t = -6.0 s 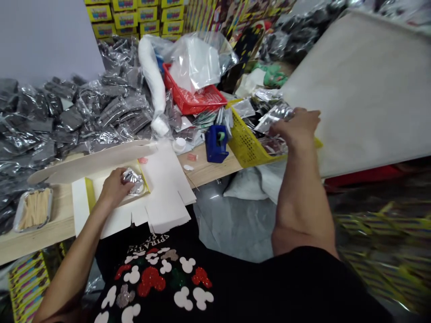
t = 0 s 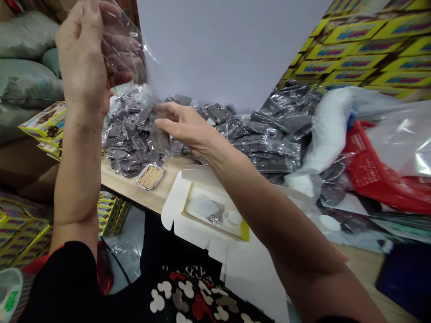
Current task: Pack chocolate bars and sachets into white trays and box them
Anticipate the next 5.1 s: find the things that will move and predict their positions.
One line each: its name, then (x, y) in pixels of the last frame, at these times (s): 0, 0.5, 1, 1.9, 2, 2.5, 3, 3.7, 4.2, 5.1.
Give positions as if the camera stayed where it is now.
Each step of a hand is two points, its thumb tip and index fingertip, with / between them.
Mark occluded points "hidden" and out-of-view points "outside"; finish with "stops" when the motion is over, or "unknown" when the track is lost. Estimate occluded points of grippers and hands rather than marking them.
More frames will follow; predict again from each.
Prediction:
wrapped dark chocolate bar: (159, 139) (173, 155) (228, 201) (206, 193) (208, 194) (210, 187) (214, 195) (211, 193) (212, 195) (214, 198)
empty clear plastic wrapper: (125, 49) (128, 192) (129, 242) hidden hidden hidden hidden hidden hidden hidden
crinkled shiny sachet: (215, 219) (215, 219) (215, 219) (215, 219) (215, 219) (219, 208) (221, 207) (220, 212) (228, 203) hidden
small pink candy packet: (343, 253) (343, 253) (343, 253) (343, 253) (343, 253) (343, 253) (318, 240) (279, 220) (231, 195) (239, 198)
right hand: (150, 123)/(149, 109) (181, 110)/(178, 123) (238, 180)/(239, 190) (259, 230)/(243, 220) (270, 220)/(256, 205) (273, 209)/(262, 197) unknown

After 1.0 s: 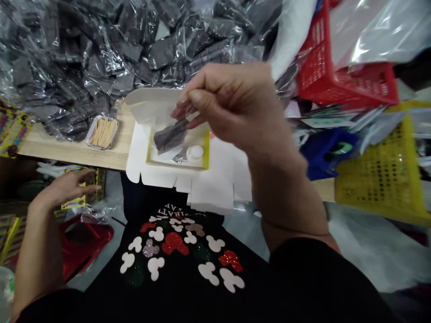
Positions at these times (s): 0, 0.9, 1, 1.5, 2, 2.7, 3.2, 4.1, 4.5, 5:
crinkled shiny sachet: (180, 156) (180, 156) (180, 156) (179, 149) (180, 147) (181, 153) (187, 141) hidden hidden (197, 133)
small pink candy packet: (271, 154) (271, 154) (271, 154) (271, 154) (256, 150) (228, 142) (186, 132) (192, 132) stops
left hand: (104, 184)/(95, 172) (165, 155)/(161, 148) (165, 152)/(163, 140) (179, 155)/(181, 145) (176, 140)/(173, 140) (173, 163)/(175, 152) (183, 148)/(183, 143) (163, 143)/(168, 137) (172, 162)/(172, 146) (171, 152)/(173, 137)
right hand: (176, 100)/(181, 117) (213, 158)/(199, 154) (223, 145)/(211, 135) (225, 135)/(216, 126) unknown

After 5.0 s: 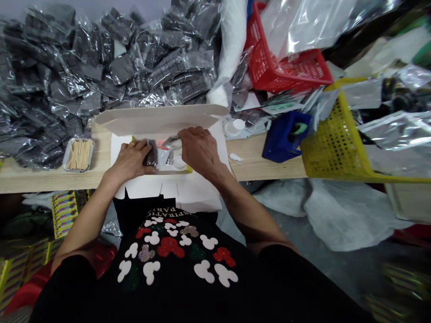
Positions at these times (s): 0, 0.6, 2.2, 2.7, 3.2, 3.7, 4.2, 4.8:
yellow printed snack box: (160, 151) (161, 149) (163, 147) (164, 149) (162, 147) (168, 150) (164, 149) (163, 159)
crinkled shiny sachet: (171, 142) (177, 141) (177, 141) (178, 143) (175, 138) (181, 141) (177, 142) hidden
left hand: (152, 164)/(151, 148) (146, 158)/(146, 160) (120, 141)/(102, 132) (132, 148)/(134, 140) (130, 137)/(132, 135) (135, 137)/(129, 145) (137, 135)/(134, 142) (145, 178)/(143, 151)
right hand: (185, 141)/(178, 141) (190, 138)/(171, 130) (198, 113)/(193, 108) (192, 144)/(182, 131) (198, 151)/(190, 136) (210, 151)/(208, 148) (201, 131)/(196, 115) (186, 178)/(183, 148)

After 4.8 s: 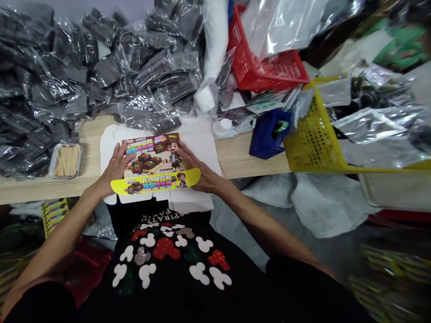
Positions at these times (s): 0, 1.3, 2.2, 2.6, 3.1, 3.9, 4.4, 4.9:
yellow printed snack box: (154, 163) (147, 145) (143, 140) (145, 138) (142, 141) (153, 128) (167, 134) (167, 134)
left hand: (137, 182)/(134, 155) (112, 136)/(104, 124) (103, 126)/(114, 122) (123, 137)/(109, 113) (105, 143)/(108, 128) (159, 138)/(163, 129) (172, 138)/(174, 128) (171, 142)/(177, 129)
right hand: (178, 180)/(173, 151) (180, 145)/(175, 136) (173, 145)/(160, 130) (172, 143)/(157, 124) (170, 143)/(157, 125) (187, 126)/(173, 121) (279, 134)/(277, 138) (274, 141)/(283, 146)

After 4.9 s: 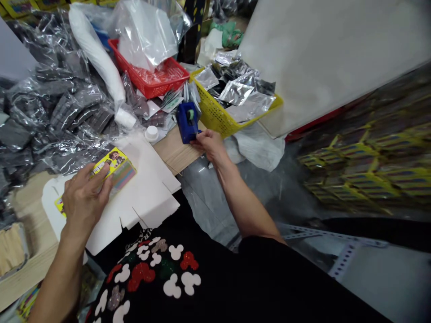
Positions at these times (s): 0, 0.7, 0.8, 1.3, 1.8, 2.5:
yellow printed snack box: (102, 176) (102, 186) (102, 186) (103, 181) (103, 180) (104, 187)
left hand: (110, 179)/(109, 167) (115, 186)/(114, 185) (115, 186)/(115, 181) (115, 177)/(112, 176) (115, 173)/(107, 174) (100, 201)/(91, 188)
right hand: (193, 134)/(199, 136) (121, 183)/(107, 160) (122, 182)/(110, 158) (120, 181)/(118, 153) (192, 135)/(189, 129) unknown

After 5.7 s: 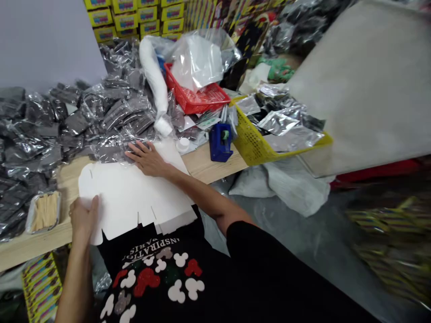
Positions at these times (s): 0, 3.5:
flat white box blank: (131, 193) (137, 181)
left hand: (97, 198)/(91, 202) (126, 189)/(115, 182)
right hand: (136, 164)/(126, 155) (194, 66)/(197, 62)

